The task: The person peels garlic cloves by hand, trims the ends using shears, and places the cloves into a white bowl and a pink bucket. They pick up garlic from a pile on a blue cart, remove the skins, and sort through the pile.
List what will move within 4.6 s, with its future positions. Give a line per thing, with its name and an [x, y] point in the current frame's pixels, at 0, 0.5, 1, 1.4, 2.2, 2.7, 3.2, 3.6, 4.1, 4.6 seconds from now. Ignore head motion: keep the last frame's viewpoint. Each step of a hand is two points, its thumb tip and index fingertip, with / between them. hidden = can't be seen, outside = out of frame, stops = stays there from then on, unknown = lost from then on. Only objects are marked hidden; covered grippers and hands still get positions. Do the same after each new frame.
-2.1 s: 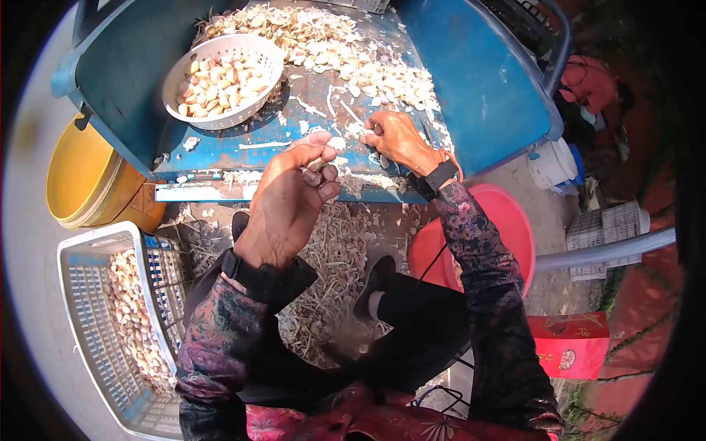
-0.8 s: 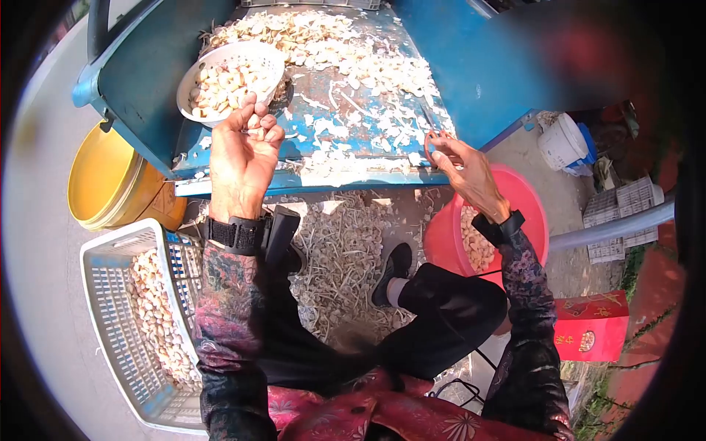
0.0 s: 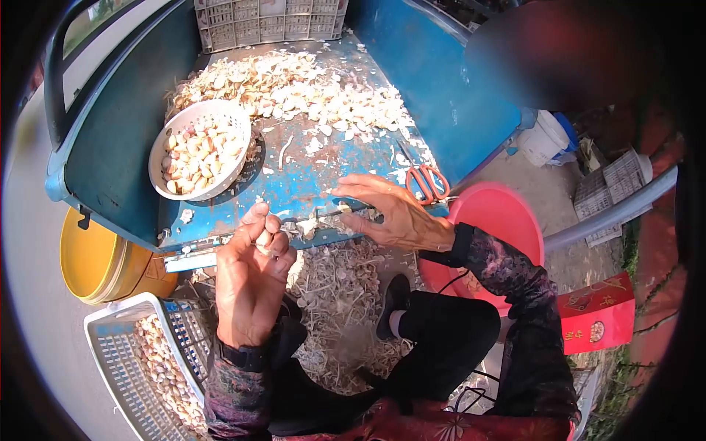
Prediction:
handful of garlic cloves: [265, 240] hidden hidden hidden hidden hidden hidden hidden hidden [291, 265]
pile of garlic cloves and skins: [303, 94] [290, 92] [292, 103] [283, 109] [295, 100] [284, 116] [287, 124] stops
small garlic clove: hidden hidden hidden hidden hidden hidden hidden hidden [299, 126] [354, 156]
left hand: [254, 220]/[260, 207] [280, 236]/[290, 230] [289, 249]/[300, 245] [291, 238]/[302, 237] [303, 242]/[319, 241] [309, 255]/[321, 252] [306, 247]/[318, 245] [318, 258]/[330, 254] [303, 254]/[315, 248] [287, 239]/[300, 231]
right hand: [349, 221]/[340, 194] [361, 87]/[371, 85] [338, 96]/[342, 81] [329, 70]/[332, 69] [370, 89]/[376, 81] [343, 135]/[335, 126] [351, 98]/[349, 93] [320, 124]/[320, 122] [302, 130]/[305, 121] [363, 151]/[354, 149]

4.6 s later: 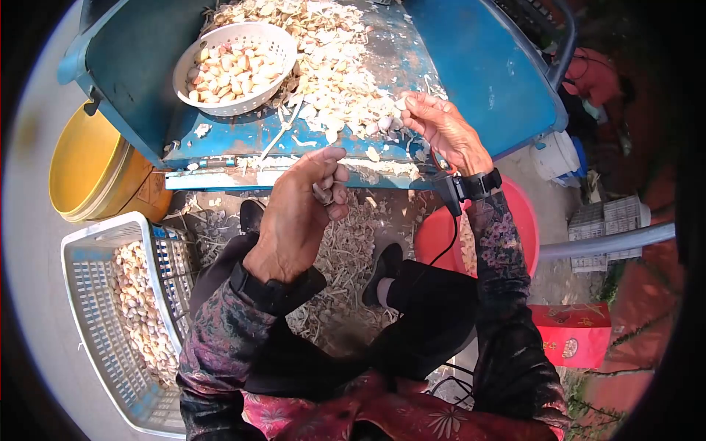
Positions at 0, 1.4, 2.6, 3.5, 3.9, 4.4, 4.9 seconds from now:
handful of garlic cloves: [323, 191] [327, 179] [337, 181] [351, 180] [363, 187] [363, 183] hidden
small garlic clove: hidden [404, 91] [455, 148] hidden hidden hidden hidden
small garlic clove: hidden hidden hidden [399, 82] [473, 172] hidden hidden
white garlic clove: hidden hidden hidden hidden hidden [410, 119] [398, 158]
left hand: [328, 160]/[341, 157] [331, 148]/[340, 147] [344, 150]/[352, 151] [352, 152]/[366, 156] [368, 157]/[380, 158] [370, 155]/[381, 158] [402, 160]/[407, 176]
right hand: [413, 101]/[402, 98] [405, 90]/[406, 98] [456, 152]/[451, 157] [400, 94]/[402, 89] [476, 175]/[476, 172] [412, 124]/[412, 111] [406, 168]/[401, 150]

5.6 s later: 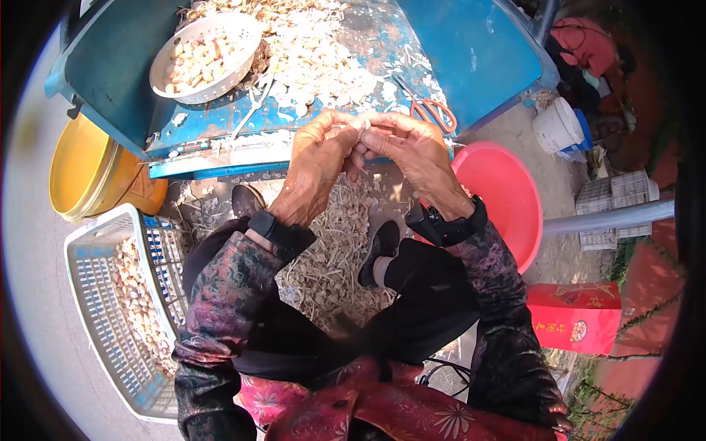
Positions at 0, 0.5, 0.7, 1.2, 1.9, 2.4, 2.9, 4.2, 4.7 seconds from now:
handful of garlic cloves: hidden [342, 157] [339, 153] [338, 155] [314, 132] [323, 144] [350, 154] [347, 209] hidden
white garlic clove: [362, 123] [358, 131] [346, 120] [349, 132] [319, 113] hidden hidden hidden hidden
plump garlic clove: hidden hidden hidden hidden [368, 97] [360, 95] [377, 121] [388, 157] hidden
left hand: [359, 124]/[362, 129] [349, 125]/[351, 138] [345, 123]/[351, 133] [336, 124]/[348, 129] [312, 106]/[322, 111] [325, 110]/[337, 116] [368, 113]/[380, 122] [370, 134]/[398, 157] unknown
right hand: [370, 135]/[361, 126] [377, 131]/[378, 121] [398, 114]/[392, 104] [353, 139]/[351, 123] [368, 102]/[372, 97] [366, 103]/[364, 94] [399, 117]/[387, 112] [397, 120]/[400, 108] unknown

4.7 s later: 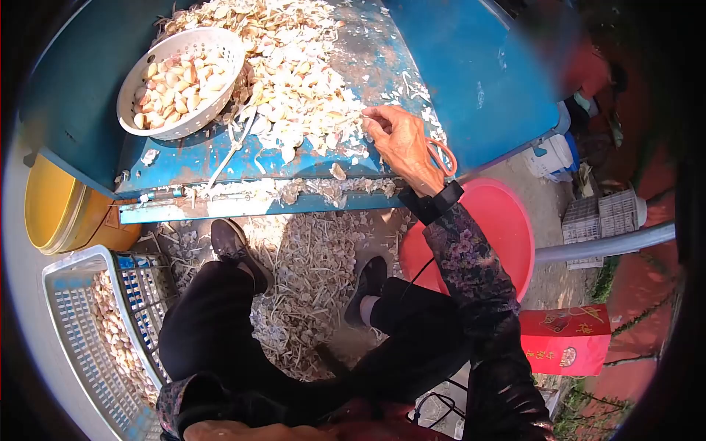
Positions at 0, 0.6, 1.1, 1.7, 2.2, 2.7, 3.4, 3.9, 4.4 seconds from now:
red-handled shears: [440, 155] [440, 155] [440, 155] [440, 155] [440, 155] [440, 155] [464, 166] [472, 223] [447, 254]
handful of garlic cloves: hidden hidden hidden hidden [284, 264] [196, 72] hidden hidden hidden
small garlic clove: hidden hidden hidden [357, 105] [365, 137] [451, 143] hidden hidden hidden
pale garlic clove: hidden hidden hidden hidden hidden hidden hidden [404, 146] [382, 182]

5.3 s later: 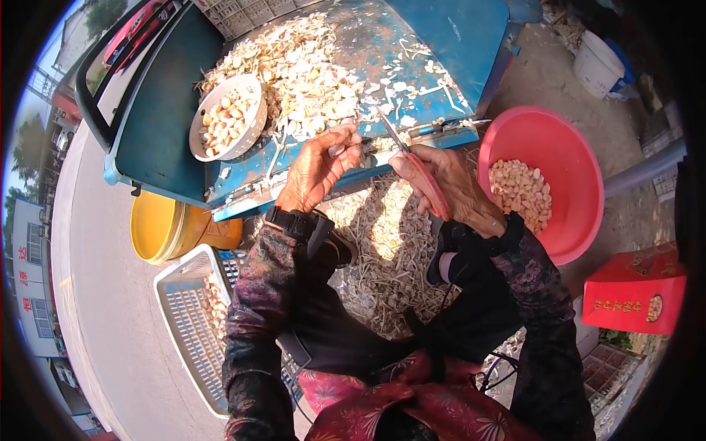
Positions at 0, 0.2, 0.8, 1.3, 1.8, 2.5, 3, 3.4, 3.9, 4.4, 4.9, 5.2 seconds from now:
red-handled shears: [414, 163] [421, 159] [425, 157] [414, 161] [406, 173] [364, 131] [415, 137] [422, 134] [396, 139] [399, 160] [415, 138] [413, 147]
pinkish garlic clove: hidden hidden hidden [372, 126] [370, 128] [293, 150] hidden hidden hidden hidden hidden hidden
garlic clove with stem: hidden hidden hidden hidden hidden hidden hidden hidden [352, 108] [355, 135] [320, 117] hidden
left hand: [338, 132]/[351, 127] [341, 125]/[349, 121] [348, 127]/[345, 122] [378, 122]/[379, 129] [376, 127]/[373, 130] [286, 133]/[294, 134] [345, 94]/[341, 94] [352, 94]/[346, 94] [352, 103]/[357, 114] [359, 134]/[362, 140] [321, 115]/[329, 122] [231, 96]/[219, 86]
right hand: [399, 158]/[404, 173] [407, 161]/[418, 162] [416, 163]/[429, 155] [410, 167]/[420, 153] [397, 175]/[413, 184] [359, 138]/[381, 138] [415, 139]/[429, 125] [419, 139]/[434, 128] [395, 149]/[406, 136] [391, 168]/[399, 152] [395, 133]/[397, 147] [399, 143]/[409, 151]

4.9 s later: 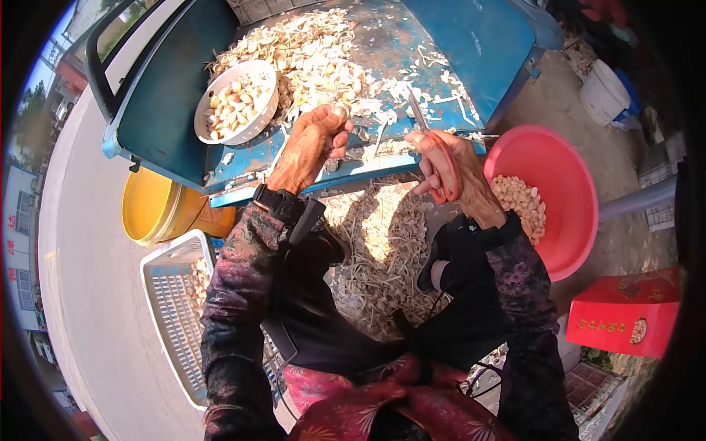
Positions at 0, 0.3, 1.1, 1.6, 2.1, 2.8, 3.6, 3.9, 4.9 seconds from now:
red-handled shears: [431, 144] [427, 153] [415, 159] [406, 160] [429, 134] [414, 158] [418, 167] [425, 159] [408, 177]
cream garlic clove: hidden hidden [309, 114] [316, 101] [397, 130] [363, 129] [372, 138] hidden hidden
left hand: [341, 110]/[347, 118] [248, 79]/[235, 67] [312, 119]/[309, 117] [311, 102]/[320, 93] [387, 148]/[400, 125] [367, 128]/[374, 133] [371, 132]/[377, 138] [283, 113]/[293, 125] [270, 95]/[276, 100]
right hand: [414, 137]/[413, 151] [416, 147]/[423, 157] [409, 160]/[418, 158] [396, 163]/[407, 163] [405, 131]/[410, 121] [397, 164]/[411, 141] [413, 151]/[406, 177] [408, 145]/[410, 171] [390, 172]/[409, 192]

